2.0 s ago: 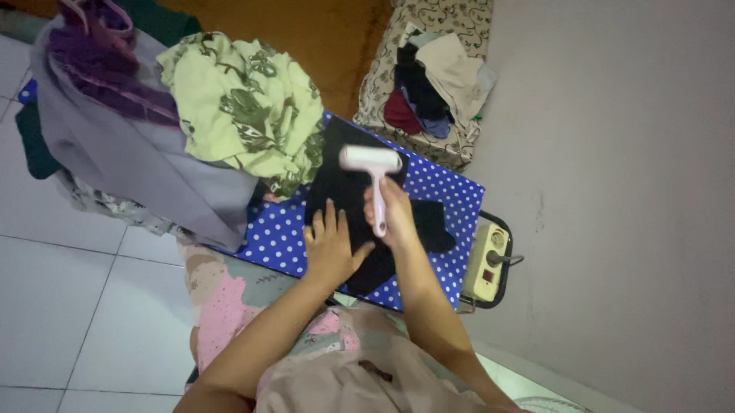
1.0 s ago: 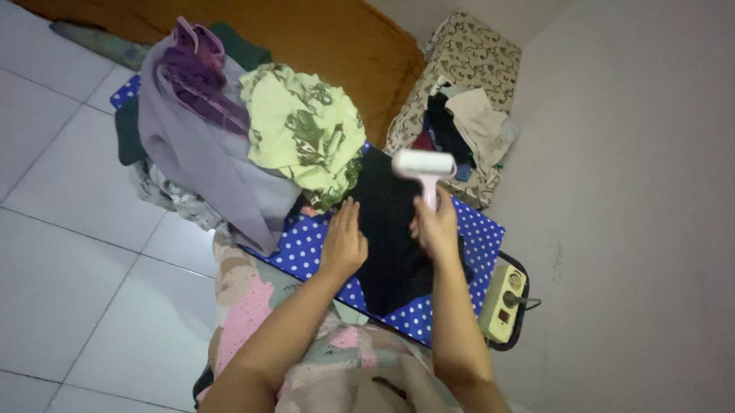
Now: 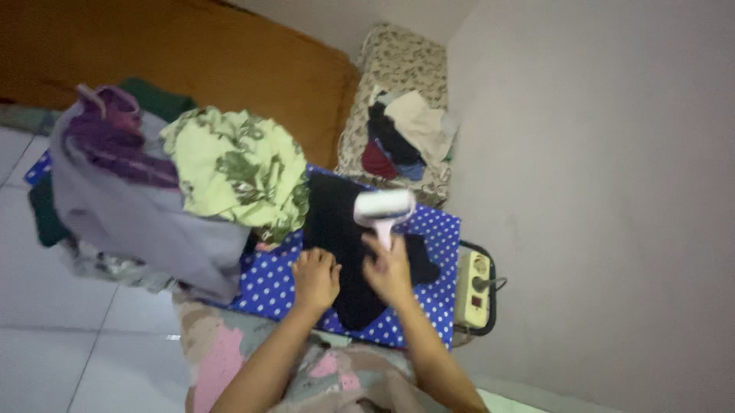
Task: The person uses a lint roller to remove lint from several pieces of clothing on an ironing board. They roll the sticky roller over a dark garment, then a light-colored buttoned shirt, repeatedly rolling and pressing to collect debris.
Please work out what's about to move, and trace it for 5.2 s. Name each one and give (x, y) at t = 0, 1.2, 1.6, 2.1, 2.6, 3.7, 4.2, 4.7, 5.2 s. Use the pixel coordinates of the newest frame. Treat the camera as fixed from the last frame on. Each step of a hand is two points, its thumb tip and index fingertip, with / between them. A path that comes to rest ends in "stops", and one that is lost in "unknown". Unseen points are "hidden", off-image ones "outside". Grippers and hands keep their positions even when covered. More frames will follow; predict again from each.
pink lint roller: (384, 213) (376, 201) (401, 191) (346, 211) (352, 215) (373, 213) (338, 227) (397, 186) (372, 211)
small black garment: (351, 243) (427, 121) stops
light green leaf-print garment: (239, 170) (267, 166) (308, 210) (274, 144) stops
lavender and purple garment: (132, 201) (132, 201) (132, 201) (132, 201) (141, 202) (235, 292) stops
dark green garment: (155, 99) (155, 99) (155, 99) (155, 99) (155, 99) (159, 145) (154, 108) (222, 188) (236, 187)
left hand: (339, 268)/(333, 264) (284, 194)/(263, 162) (349, 285)/(347, 269) (289, 224)/(280, 210) (187, 168)/(111, 156) (168, 151)/(162, 144) outside (448, 265)/(453, 256) (205, 156)/(187, 154)
right hand: (369, 261)/(366, 239) (368, 237)/(365, 225) (377, 228)/(376, 216) (328, 256)/(328, 240) (335, 254)/(334, 239) (361, 256)/(353, 242) (347, 266)/(338, 253) (356, 244)/(360, 230) (355, 254)/(365, 251)

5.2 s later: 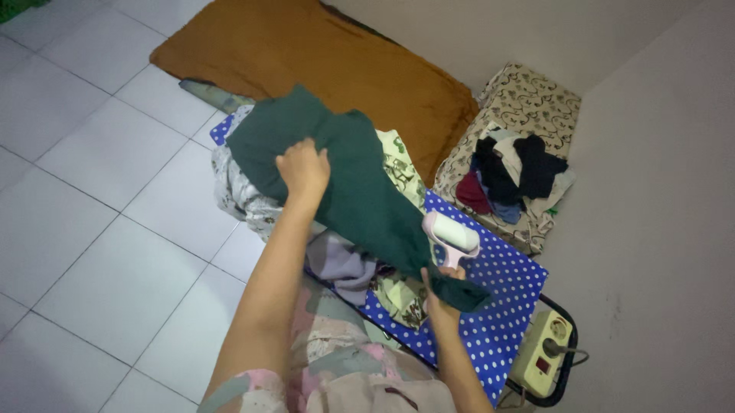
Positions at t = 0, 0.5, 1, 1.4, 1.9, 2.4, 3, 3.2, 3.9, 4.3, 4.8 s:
pink lint roller: (452, 240) (486, 238) (517, 236) (447, 213) (450, 219) (617, 179) outside (690, 97) (636, 174) (668, 107) (422, 176)
dark green garment: (342, 181) (412, 210) (424, 239) (395, 221) (400, 224) (479, 210) (660, 135) (592, 147) (564, 169) (577, 147) (515, 171)
pale blue floral garment: (241, 195) (241, 195) (253, 163) (261, 175) (260, 181) (283, 182) (284, 187) (285, 182) (286, 173) (271, 201) (251, 199)
left hand: (327, 149)/(314, 145) (489, 297)/(494, 270) (323, 148)/(303, 117) (358, 218)/(360, 208) (365, 235)/(362, 227) (363, 231)/(353, 219) (359, 230)/(348, 219) (358, 228)/(346, 217) (333, 199)/(330, 196) (302, 227)/(275, 203) (248, 231)/(245, 214)
right hand: (424, 276)/(435, 276) (446, 252)/(460, 240) (476, 291)/(482, 289) (410, 256)/(414, 238) (416, 249)/(421, 242) (555, 192)/(568, 185) outside (643, 116)/(660, 104) (669, 148)/(665, 148) (632, 96)/(653, 84) (404, 220)/(402, 209)

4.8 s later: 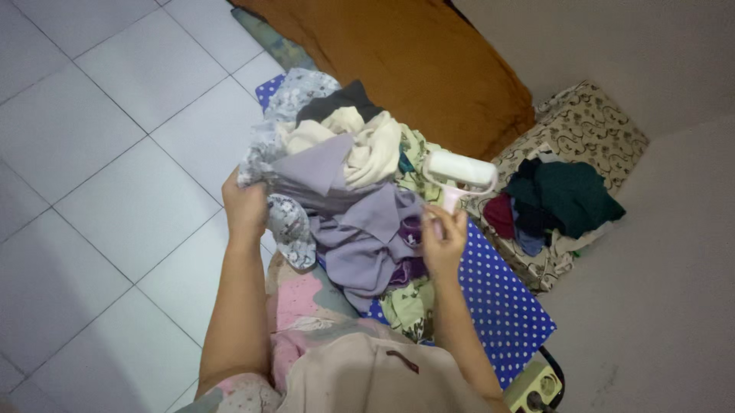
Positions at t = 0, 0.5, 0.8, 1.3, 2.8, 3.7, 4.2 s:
pink lint roller: (458, 178) (401, 102) (401, 140) (512, 265) outside (599, 262) (600, 270)
light green leaf-print garment: (413, 201) (413, 201) (413, 201) (413, 201) (413, 201) (436, 187) (409, 147)
lavender and purple garment: (365, 239) (365, 239) (365, 239) (365, 239) (365, 239) (366, 244) (357, 212)
pale blue floral garment: (279, 155) (297, 173) (283, 167) (293, 141) (328, 111) stops
cream shirt with black buttons: (354, 143) (338, 159) (345, 171) (399, 226) (562, 234) (543, 305) (546, 308)
dark gray garment: (340, 104) (340, 104) (340, 104) (340, 104) (360, 114) (405, 102) (405, 102)
left hand: (267, 187)/(269, 169) (299, 249)/(334, 235) (280, 202)/(281, 190) (277, 134)/(255, 105) (351, 158)/(363, 137) (433, 242)/(441, 228) (347, 129)/(334, 110)
right hand: (427, 218)/(428, 206) (333, 175)/(356, 140) (358, 189)/(369, 173) (456, 285)/(465, 283) (666, 325)/(697, 280) (600, 323)/(595, 291) (588, 325)/(582, 294)

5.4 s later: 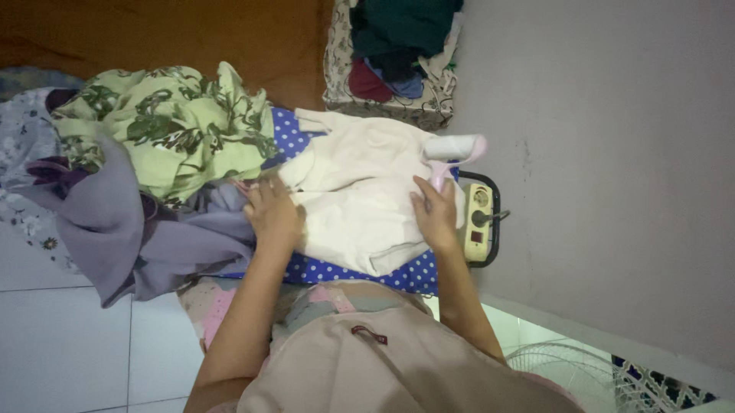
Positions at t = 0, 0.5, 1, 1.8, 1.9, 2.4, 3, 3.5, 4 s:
pink lint roller: (451, 155) (391, 102) outside (452, 76) (443, 85) (408, 126) (387, 152) (376, 189) (338, 140)
cream shirt with black buttons: (362, 193) (363, 199) (367, 119) (424, 136) (419, 150) (365, 196) (369, 187) (375, 194) (368, 194)
left hand: (300, 206)/(275, 171) (294, 209)/(280, 190) (283, 115)/(252, 82) (261, 27)/(265, 7) (303, 17)/outside (369, 216)/(351, 173) (350, 203)/(321, 161) (351, 210)/(335, 177) (340, 233)/(301, 166)
right hand: (413, 195)/(415, 178) (360, 157)/(363, 123) (465, 40)/(477, 40) outside outside (416, 163)/(427, 130) (386, 190)/(386, 171) (398, 219)/(392, 195) (350, 155)/(344, 138)

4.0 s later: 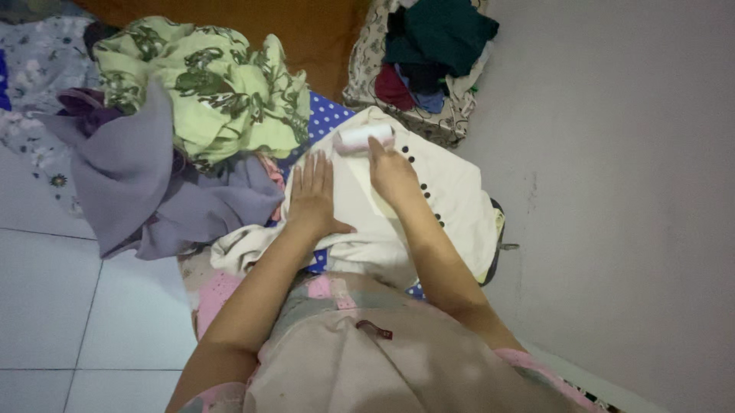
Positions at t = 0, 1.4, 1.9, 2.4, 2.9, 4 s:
pink lint roller: (365, 141) (382, 219) (342, 118) (371, 236) (338, 144) (349, 155)
cream shirt with black buttons: (385, 201) (384, 194) (394, 203) (390, 207) (397, 215) (398, 213)
left hand: (350, 234)/(324, 160) (343, 236)/(323, 157) (329, 186)/(309, 156) (327, 186)/(315, 158) (322, 190)/(308, 160) (321, 189)/(308, 159)
right hand: (375, 158)/(372, 140) (395, 251)/(392, 225) (348, 143)/(346, 123) (382, 264)/(379, 241) (344, 173)/(343, 148) (355, 185)/(355, 161)

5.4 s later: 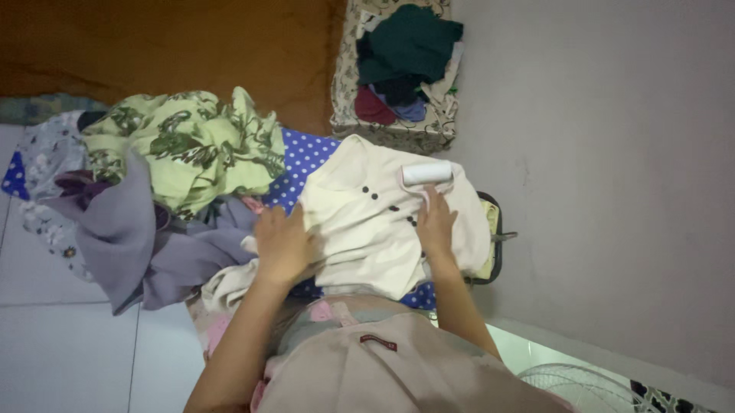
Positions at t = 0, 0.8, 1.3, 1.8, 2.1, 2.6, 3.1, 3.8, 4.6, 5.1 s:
pink lint roller: (427, 179) (406, 233) (380, 168) (399, 236) (379, 180) (377, 179) (444, 175) (442, 187) (409, 163) (497, 170)
cream shirt with black buttons: (373, 218) (379, 223) (371, 232) (371, 228) (368, 236) (371, 244) (344, 239) (348, 243) (291, 233) (309, 172)
left hand: (318, 237)/(300, 206) (308, 240)/(306, 224) (360, 230)/(337, 190) (364, 243)/(333, 188) (365, 249)/(331, 187) (353, 233)/(354, 200) (270, 254)/(262, 205) (350, 235)/(343, 222) (134, 223)/(106, 210) (155, 33)/(109, 15)
right hand: (422, 201)/(427, 182) (416, 264)/(411, 235) (382, 184)/(385, 170) (408, 251)/(405, 232) (384, 195)/(383, 178) (380, 207)/(383, 187) (430, 202)/(441, 184) (429, 216)/(437, 202) (414, 194)/(417, 176) (486, 205)/(506, 184)

